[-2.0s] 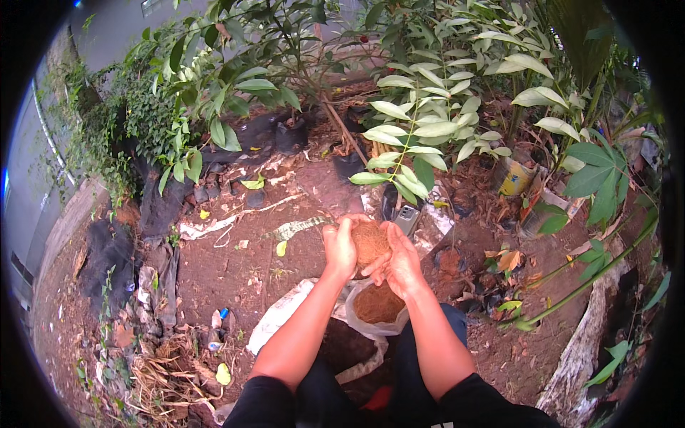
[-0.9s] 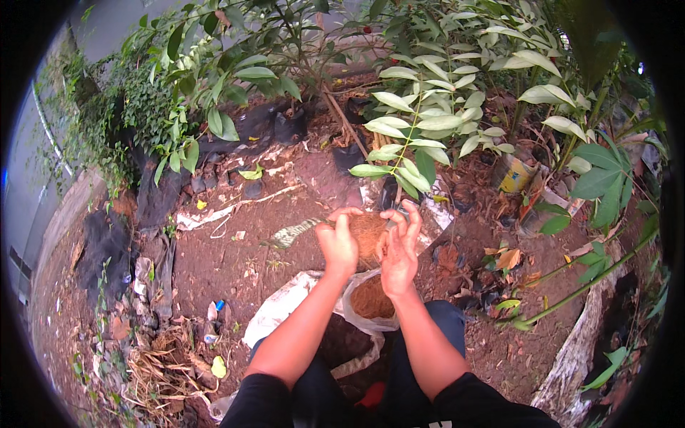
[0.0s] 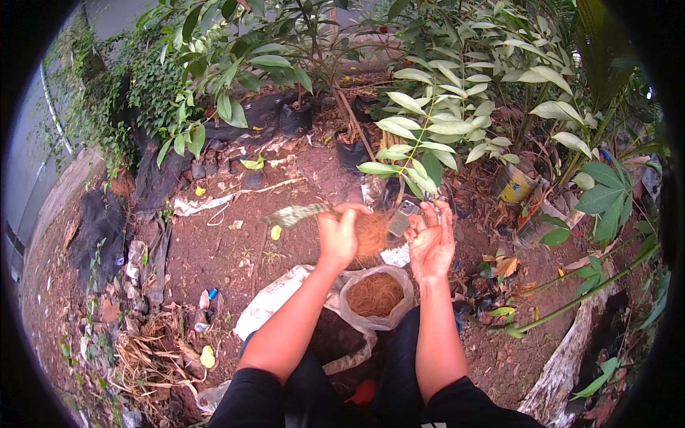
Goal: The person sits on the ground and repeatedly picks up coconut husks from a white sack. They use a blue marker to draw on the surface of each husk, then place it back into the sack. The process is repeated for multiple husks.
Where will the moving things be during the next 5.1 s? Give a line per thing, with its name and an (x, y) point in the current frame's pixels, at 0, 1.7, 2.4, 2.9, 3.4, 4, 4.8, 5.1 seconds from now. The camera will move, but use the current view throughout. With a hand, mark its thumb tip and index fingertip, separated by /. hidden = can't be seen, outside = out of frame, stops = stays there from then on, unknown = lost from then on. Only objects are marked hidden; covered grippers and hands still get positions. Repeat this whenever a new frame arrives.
coconut fiber ball with a striped leaf: (369, 233) (356, 252) (362, 248) (359, 227) (376, 238) (357, 247) (353, 237) (357, 234)
left hand: (351, 211)/(366, 215) (354, 227)/(359, 234) (350, 226)/(357, 229) (339, 208)/(353, 208) (364, 222)/(375, 224) (352, 225)/(365, 223) (336, 206)/(356, 205) (344, 211)/(355, 215)
right hand: (450, 213)/(439, 201) (373, 257)/(395, 212) (365, 250)/(385, 215) (426, 223)/(413, 205) (389, 226)/(407, 205) (345, 231)/(365, 208) (342, 252)/(345, 221) (356, 232)/(356, 213)

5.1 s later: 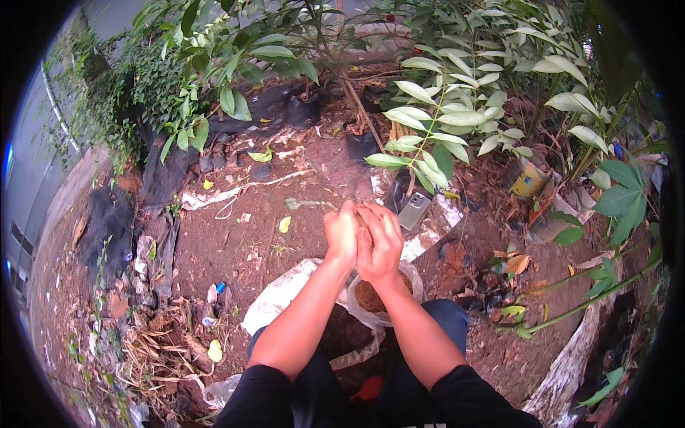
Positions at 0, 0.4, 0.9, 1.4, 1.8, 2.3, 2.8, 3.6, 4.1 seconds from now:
coconut fiber ball with a striped leaf: (363, 229) (389, 230) (366, 229) (383, 237) (359, 226) (380, 240) (372, 239) (325, 218) (365, 229)
left hand: (350, 204)/(361, 208) (384, 212)/(393, 204) (357, 206)/(364, 206) (387, 227)/(384, 219) (345, 203)/(355, 203) (385, 232)/(382, 229) (374, 227)/(373, 226) (290, 188)/(305, 193) (345, 207)/(366, 202)
right hand: (361, 227)/(362, 207) (402, 216)/(390, 210) (382, 240)/(384, 207) (385, 233)/(388, 223) (376, 241)/(395, 200) (367, 265)/(370, 222) (364, 251)/(356, 230) (361, 242)/(357, 220) (361, 227)/(363, 207)

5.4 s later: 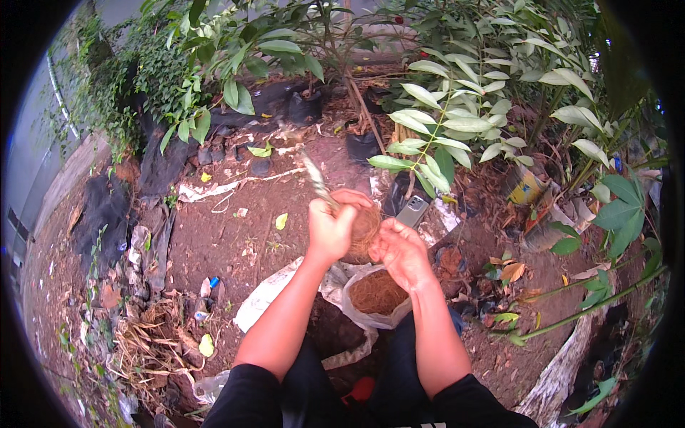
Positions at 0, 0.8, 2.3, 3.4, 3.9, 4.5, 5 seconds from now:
coconut fiber ball with a striped leaf: (362, 228) (356, 230) (352, 216) (320, 207) (354, 234) (321, 212) (367, 231)
left hand: (353, 206)/(364, 209) (345, 203)/(357, 207) (316, 194)/(340, 191) (291, 186)/(306, 186) (353, 208)/(356, 209) (293, 191)/(308, 190) (350, 204)/(362, 209)
right hand: (387, 225)/(384, 230) (396, 235)/(403, 219) (421, 216)/(413, 216) (352, 236)/(348, 207) (349, 264)/(339, 244) (370, 243)/(375, 208) (373, 232)/(400, 202)

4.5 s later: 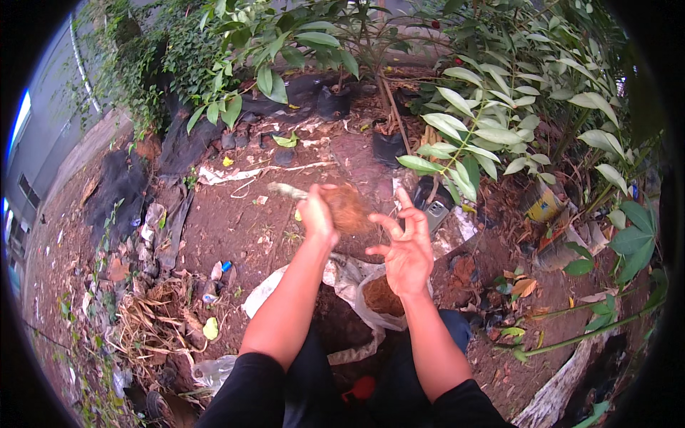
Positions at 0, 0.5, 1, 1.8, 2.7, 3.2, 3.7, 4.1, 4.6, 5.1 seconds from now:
coconut fiber ball with a striped leaf: (345, 210) (389, 233) (373, 219) (381, 225) (384, 231) (407, 244) (373, 240) (253, 252) (183, 277) (205, 288)
left hand: (319, 185)/(334, 186) (374, 204)/(386, 210) (348, 192)/(361, 195) (379, 208)/(384, 205) (368, 206)/(388, 209) (406, 221)/(416, 223) (356, 210)/(374, 213) (242, 229)/(264, 222) (175, 266)/(180, 262) (221, 298)/(203, 268)
right hand: (393, 245)/(401, 211) (395, 234)/(425, 207) (457, 225)/(441, 206) (386, 237)/(396, 222) (376, 226)/(381, 208) (423, 219)/(405, 213) (404, 210)/(379, 219) (243, 287)/(231, 259) (193, 253)/(181, 255) (223, 248)/(199, 266)

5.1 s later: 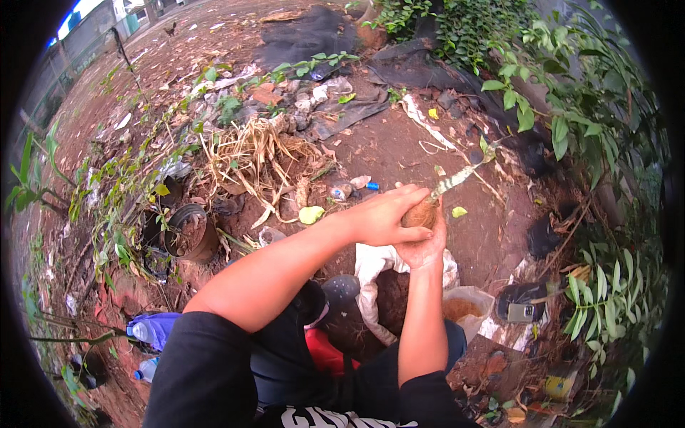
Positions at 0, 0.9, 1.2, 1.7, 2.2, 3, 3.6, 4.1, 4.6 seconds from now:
coconut fiber ball with a striped leaf: (420, 214) (409, 260) stops
blue thread spool: (372, 186) (372, 186) (372, 186) (372, 186) (372, 186) (374, 187) (466, 187) (505, 207) (594, 235)
left hand: (426, 237)/(423, 196) (401, 273)/(418, 258) (400, 272)/(418, 259) (401, 270)/(419, 251) (349, 216)/(352, 197) (349, 202)/(348, 193) (459, 202)/(461, 209) (481, 215)/(478, 221) (509, 245)/(503, 247)
right hand: (444, 196)/(410, 185) (432, 246)/(412, 253) (436, 252)/(417, 258) (434, 266)/(422, 270) (384, 222)/(382, 221) (375, 196)/(375, 185) (469, 195)/(471, 180) (501, 214)/(505, 190) (580, 244)/(594, 223)

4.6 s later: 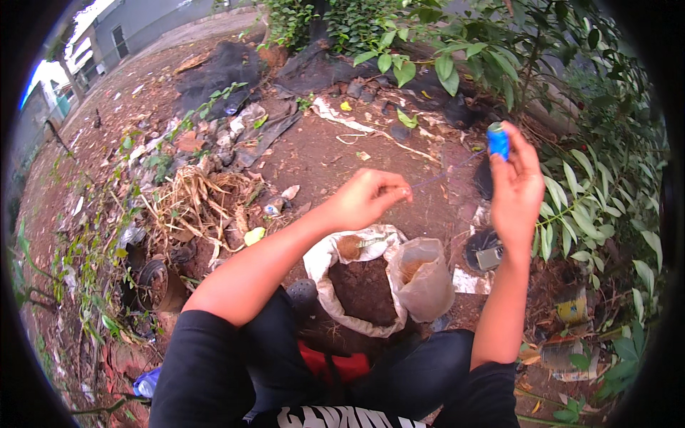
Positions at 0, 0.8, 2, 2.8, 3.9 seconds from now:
blue thread spool: (498, 141) (395, 234) (397, 230) (449, 187) (403, 225)
left hand: (406, 191)/(405, 197) (393, 205)/(394, 208) (402, 206)/(403, 208) (409, 188)/(398, 195) (403, 206)/(398, 212)
right hand: (490, 159)/(497, 131) (413, 230)/(411, 213) (404, 233)/(405, 220) (445, 204)/(452, 190) (413, 224)/(418, 211)

